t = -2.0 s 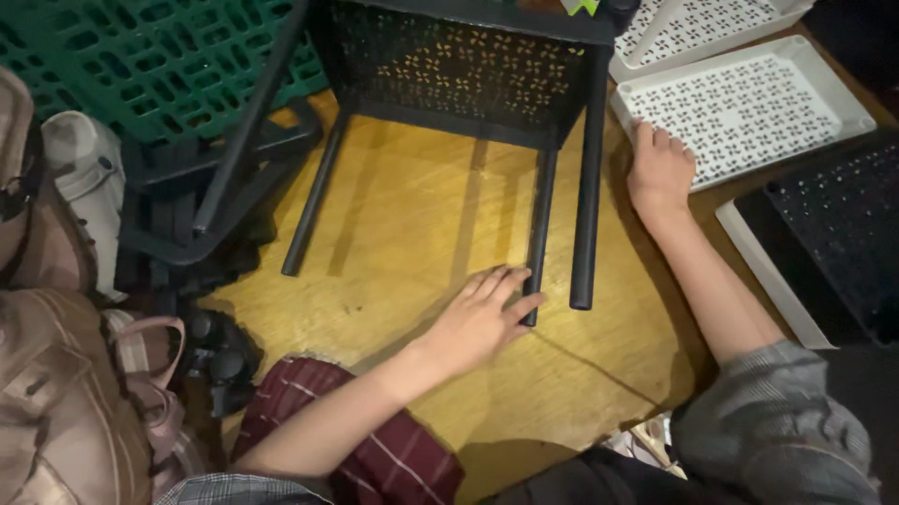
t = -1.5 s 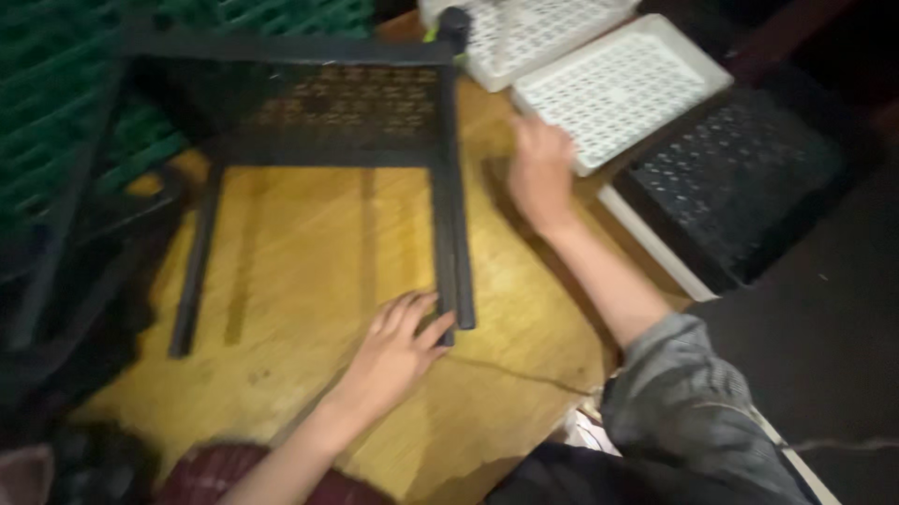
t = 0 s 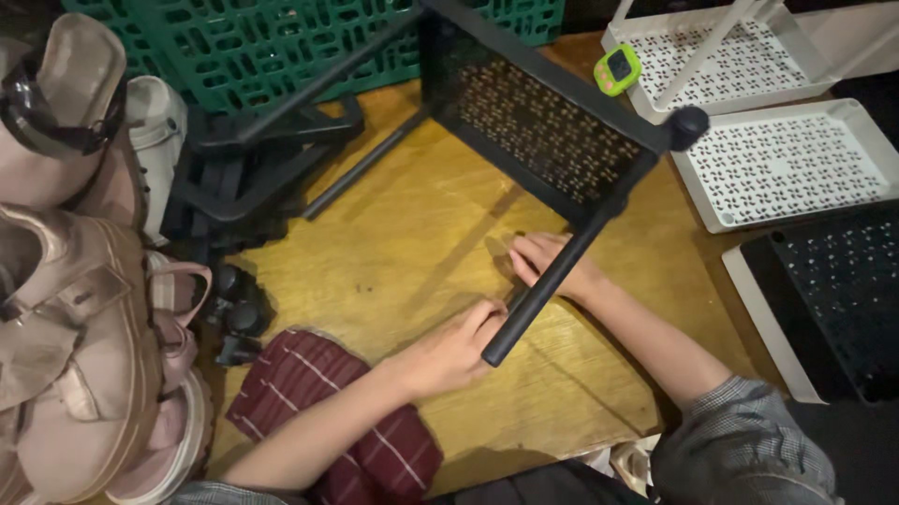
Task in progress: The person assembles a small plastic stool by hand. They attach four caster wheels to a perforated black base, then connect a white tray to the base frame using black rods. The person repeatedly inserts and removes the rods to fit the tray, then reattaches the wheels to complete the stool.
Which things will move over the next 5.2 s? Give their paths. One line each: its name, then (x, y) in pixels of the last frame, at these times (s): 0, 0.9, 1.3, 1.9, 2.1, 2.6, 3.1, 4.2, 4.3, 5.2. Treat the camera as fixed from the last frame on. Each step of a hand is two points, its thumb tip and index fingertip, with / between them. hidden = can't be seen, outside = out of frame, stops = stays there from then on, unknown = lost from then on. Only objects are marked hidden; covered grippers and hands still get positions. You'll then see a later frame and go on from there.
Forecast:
black perforated base with caster wheels: (537, 123) (598, 127) (589, 125) (590, 135) (588, 135) (592, 135) (590, 120) (564, 123) (564, 123) (563, 114)
black rod: (551, 281) (490, 207) (475, 203) (464, 213) (463, 215) (468, 218) (454, 183) (450, 211) (451, 215) (449, 219)
black rod: (520, 297) (472, 260) (469, 257) (466, 263) (458, 265) (461, 263) (442, 252) (451, 263) stops
black rod: (365, 164) (470, 92) (467, 95) (468, 94) (468, 92) (466, 87) (456, 86) (447, 88) stops
left hand: (486, 356)/(507, 317) (449, 270)/(434, 259) (435, 261)/(422, 249) (429, 271)/(419, 253) (436, 279)/(435, 255) (542, 272)/(548, 253) (533, 269)/(538, 250) (571, 254)/(561, 223) (572, 241)/(565, 204) (604, 221)/(566, 216)
right hand: (515, 254)/(520, 252) (511, 275)/(497, 267) (536, 249)/(524, 257) (573, 244)/(598, 253) (581, 244)/(589, 264) (589, 235)/(592, 272) (571, 228)/(571, 212) (561, 289)/(557, 275) (595, 290)/(608, 288) (609, 154)/(600, 128)

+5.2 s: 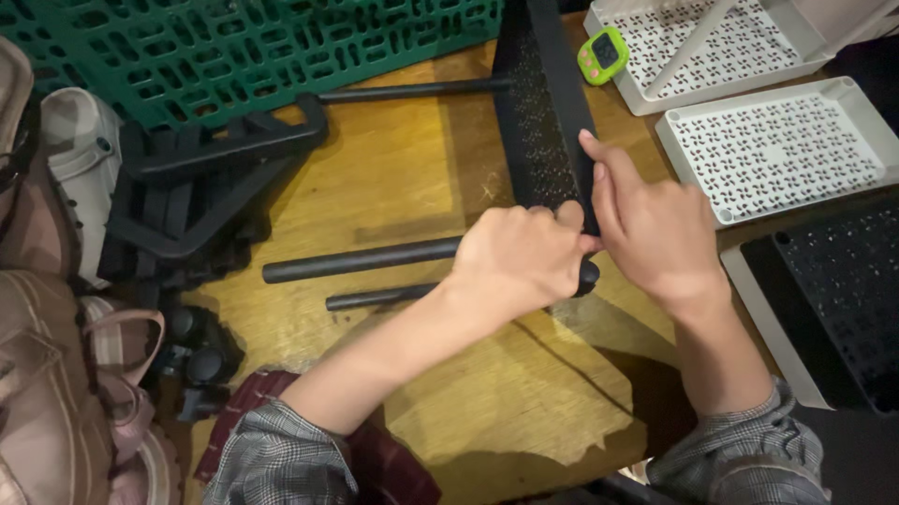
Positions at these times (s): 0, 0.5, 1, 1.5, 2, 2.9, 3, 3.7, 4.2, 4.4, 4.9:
black perforated base with caster wheels: (545, 126) (544, 129) (545, 107) (545, 107) (547, 86) (552, 91) (551, 93) (554, 107) (529, 148) (531, 155) (532, 154)
black rod: (426, 250) (415, 207) (620, 216) (661, 156) (718, 149) (763, 152) (768, 151) (773, 160) stops
black rod: (424, 292) (424, 292) (424, 292) (424, 292) (424, 292) (424, 292) (424, 292) (424, 292) (398, 295) (397, 301) (398, 302)
left hand: (596, 242)/(554, 236) (586, 265)/(518, 250) (599, 413)/(605, 381) (594, 241)/(592, 210) (607, 259)/(633, 228) (606, 265)/(637, 241) (608, 265)/(636, 240) (599, 270)/(633, 242) (510, 301)/(494, 275) (506, 314)/(500, 281) (495, 309)/(490, 289)
right hand: (598, 168)/(587, 138) (598, 174)/(599, 127) (561, 212)/(553, 186) (585, 200)/(587, 176) (665, 183)/(664, 150) (670, 177)/(721, 145) (671, 180)/(726, 147) (643, 186)/(667, 149) (532, 306)/(531, 272) (512, 312)/(523, 300) (506, 302)/(522, 300)

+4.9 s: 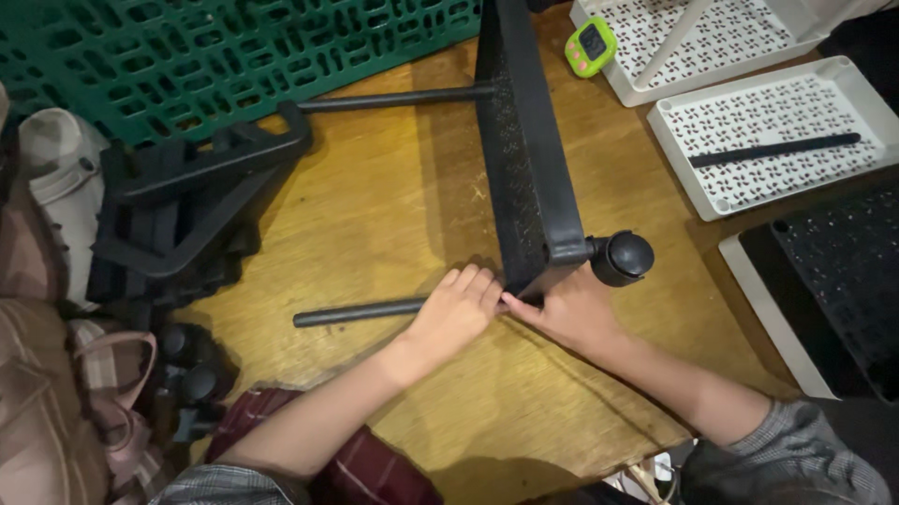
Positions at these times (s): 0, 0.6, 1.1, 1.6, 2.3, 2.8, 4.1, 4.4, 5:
black perforated base with caster wheels: (528, 151) (529, 157) (527, 157) (515, 159) (522, 157) (509, 156) (482, 124) stops
black rod: (399, 307) (387, 308) (383, 312) (372, 312) (369, 321) (369, 334) (579, 268) (654, 283) (735, 136)
black rod: (393, 100) (381, 97) (364, 99) (362, 97) (339, 101) (328, 101) (343, 96) stops
left hand: (497, 309)/(491, 289) (491, 308)/(494, 281) (496, 303)/(479, 296) (498, 308)/(463, 309) (484, 307)/(476, 300) (497, 385)/(453, 379) (527, 388)/(537, 384) (532, 383)/(549, 389) (601, 240)/(635, 212)
right hand: (507, 303)/(524, 299) (510, 309)/(520, 295) (509, 305)/(513, 288) (499, 309)/(514, 291) (508, 308)/(512, 284) (504, 294)/(522, 257) (562, 348)/(562, 358) (552, 334)/(551, 340) (633, 173)/(640, 158)

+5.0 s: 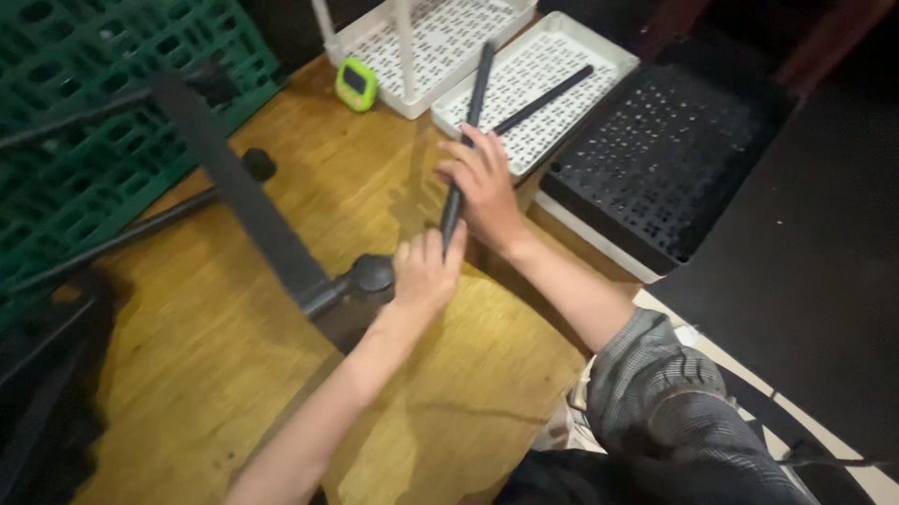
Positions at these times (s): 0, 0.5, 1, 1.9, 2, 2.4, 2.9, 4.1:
black perforated base with caster wheels: (250, 210) (250, 210) (250, 210) (250, 210) (250, 210) (250, 210) (241, 222) (295, 188)
black rod: (468, 143) (497, 145) (506, 130) (521, 95) (520, 96) (476, 134) stops
left hand: (448, 253)/(461, 218) (448, 251)/(477, 209) (445, 256)/(462, 210) (453, 264)/(467, 231) (461, 276)/(479, 252) (428, 392)/(436, 381) (379, 340)/(339, 328) (319, 371)/(303, 372)
right hand: (447, 185)/(442, 172) (481, 191)/(469, 166) (451, 184)/(487, 151) (479, 163)/(502, 125) (477, 170)/(501, 131) (470, 163)/(468, 122) (286, 320)/(248, 311) (350, 370)/(337, 376)

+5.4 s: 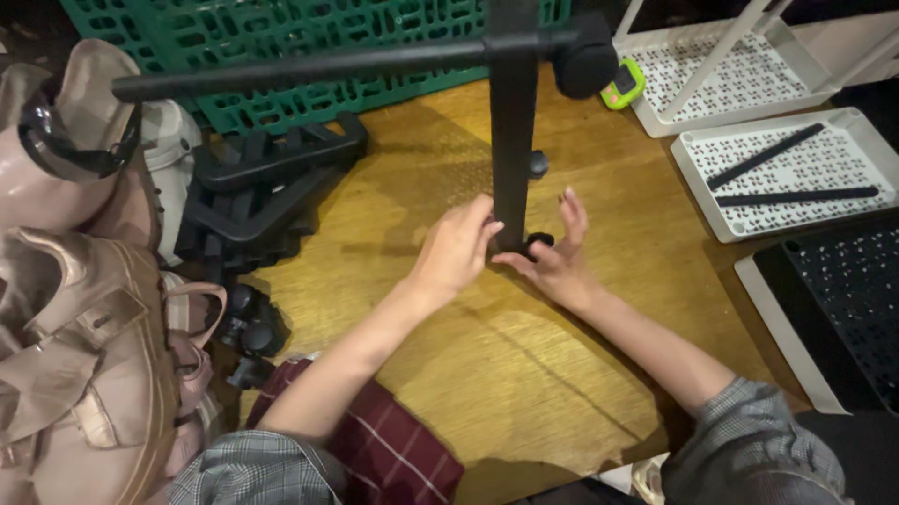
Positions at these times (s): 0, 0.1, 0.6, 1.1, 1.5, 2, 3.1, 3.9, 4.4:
black perforated base with caster wheels: (513, 119) (515, 118) (475, 90) (494, 97) (565, 94) (607, 150) (531, 120) (525, 133) (527, 134)
black rod: hidden hidden (209, 45) (198, 41) (372, 114) (494, 166) (399, 240) (395, 252) (399, 261)
left hand: (496, 224)/(493, 211) (497, 226)/(491, 215) (510, 240)/(502, 199) (379, 149)/(356, 119) (458, 206)/(457, 176) (479, 269)/(499, 250) (564, 250)/(545, 211) (558, 247)/(534, 236) (549, 245)/(524, 243)
right hand: (497, 260)/(532, 239) (504, 251)/(560, 192) (514, 226)/(519, 185) (516, 208)/(527, 171) (546, 184)/(551, 162) (602, 201)/(592, 188) (560, 176)/(541, 152) (571, 175)/(548, 154) (571, 176)/(546, 155)

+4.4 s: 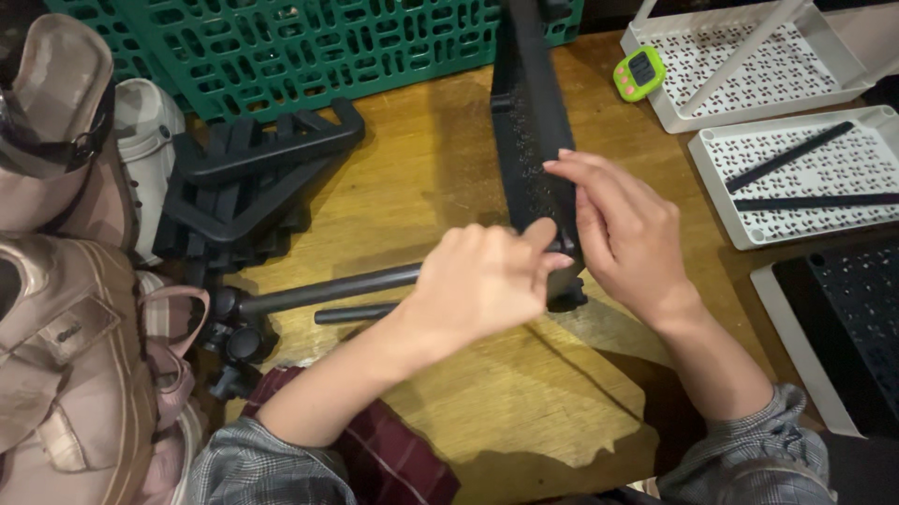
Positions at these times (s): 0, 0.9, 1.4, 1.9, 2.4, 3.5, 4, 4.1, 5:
black rod: (396, 278) (531, 140) (611, 180) (674, 169) (676, 206) (765, 179) (784, 183) (791, 181) (817, 148)
left hand: (555, 260)/(529, 257) (547, 366)/(543, 332) (530, 370)/(529, 342) (594, 356)/(577, 354) (588, 352)/(600, 339) (569, 334)/(586, 321) (717, 311)/(747, 282) (765, 251)/(770, 227) (744, 239)/(710, 191)
right hand: (582, 189)/(556, 167) (532, 239)/(518, 219) (572, 250)/(567, 225) (622, 251)/(597, 228) (628, 259)/(607, 252) (694, 205)/(716, 169) (683, 196)/(708, 177) (693, 198)/(722, 173) (701, 197)/(718, 161)

